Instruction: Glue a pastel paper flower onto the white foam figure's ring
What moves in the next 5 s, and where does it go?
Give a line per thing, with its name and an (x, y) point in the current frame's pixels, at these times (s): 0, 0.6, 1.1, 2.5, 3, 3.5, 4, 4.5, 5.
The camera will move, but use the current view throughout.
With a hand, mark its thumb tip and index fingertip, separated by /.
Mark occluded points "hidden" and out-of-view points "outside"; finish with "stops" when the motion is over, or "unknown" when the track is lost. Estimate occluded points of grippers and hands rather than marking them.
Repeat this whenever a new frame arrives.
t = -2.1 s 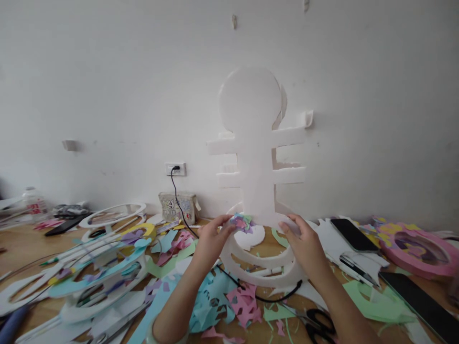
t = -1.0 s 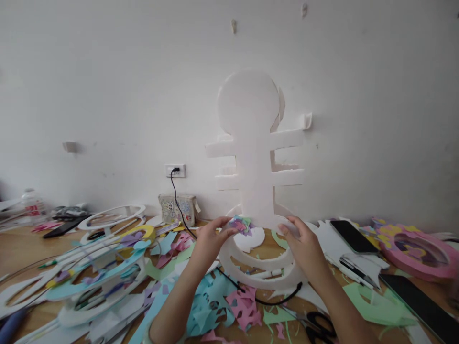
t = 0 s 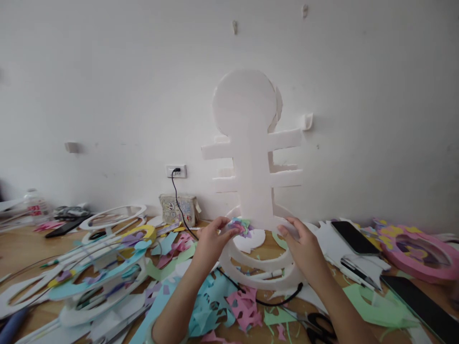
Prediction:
white foam figure with ring: (255, 193) (254, 192) (254, 192) (255, 193) (261, 194) (266, 200) stops
white hot glue gun: hidden hidden hidden hidden hidden (308, 268) (308, 268) (311, 264) (336, 236)
left hand: (238, 228)/(234, 228) (238, 228)/(234, 228) (238, 227)/(234, 228) (237, 228)/(236, 226) (227, 226)/(228, 216) (228, 224)/(232, 227) (227, 228)/(230, 229) (233, 237)/(227, 224) (232, 237)/(228, 223)
right hand: (281, 225)/(280, 222) (281, 226)/(280, 222) (280, 225)/(280, 223) (282, 225)/(280, 222) (285, 224)/(285, 219) (283, 207)/(281, 204) (304, 229)/(305, 236) (298, 263)/(312, 286) (327, 238)/(321, 245)

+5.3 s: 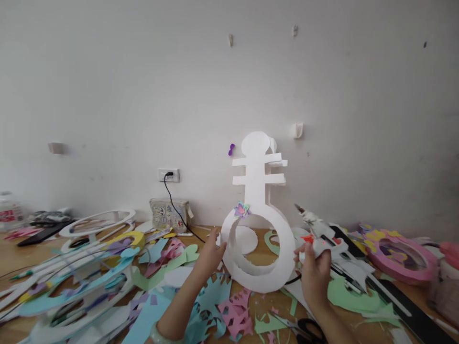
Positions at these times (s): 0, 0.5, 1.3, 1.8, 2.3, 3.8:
white foam figure with ring: (256, 208) (259, 208) (268, 208) (269, 208) (268, 208) (263, 206)
white hot glue gun: (317, 232) (293, 231) (285, 227) (285, 226) (285, 226) (304, 258)
left hand: (224, 242)/(221, 229) (229, 239)/(227, 237) (228, 235)/(226, 238) (229, 234)/(227, 238) (229, 234)/(227, 237) (225, 238)/(223, 234)
right hand: (307, 242)/(310, 249) (290, 245)/(292, 248) (275, 234)/(281, 233) (277, 235)/(281, 230) (276, 235)/(281, 231) (296, 284)/(296, 277)

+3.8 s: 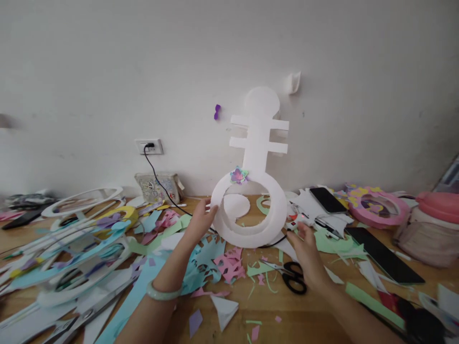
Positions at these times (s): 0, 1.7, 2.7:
left hand: (217, 205)/(215, 202) (214, 202)/(210, 193) (237, 207)/(238, 219)
right hand: (284, 238)/(285, 232) (275, 291)/(278, 290) (239, 205)/(234, 204)

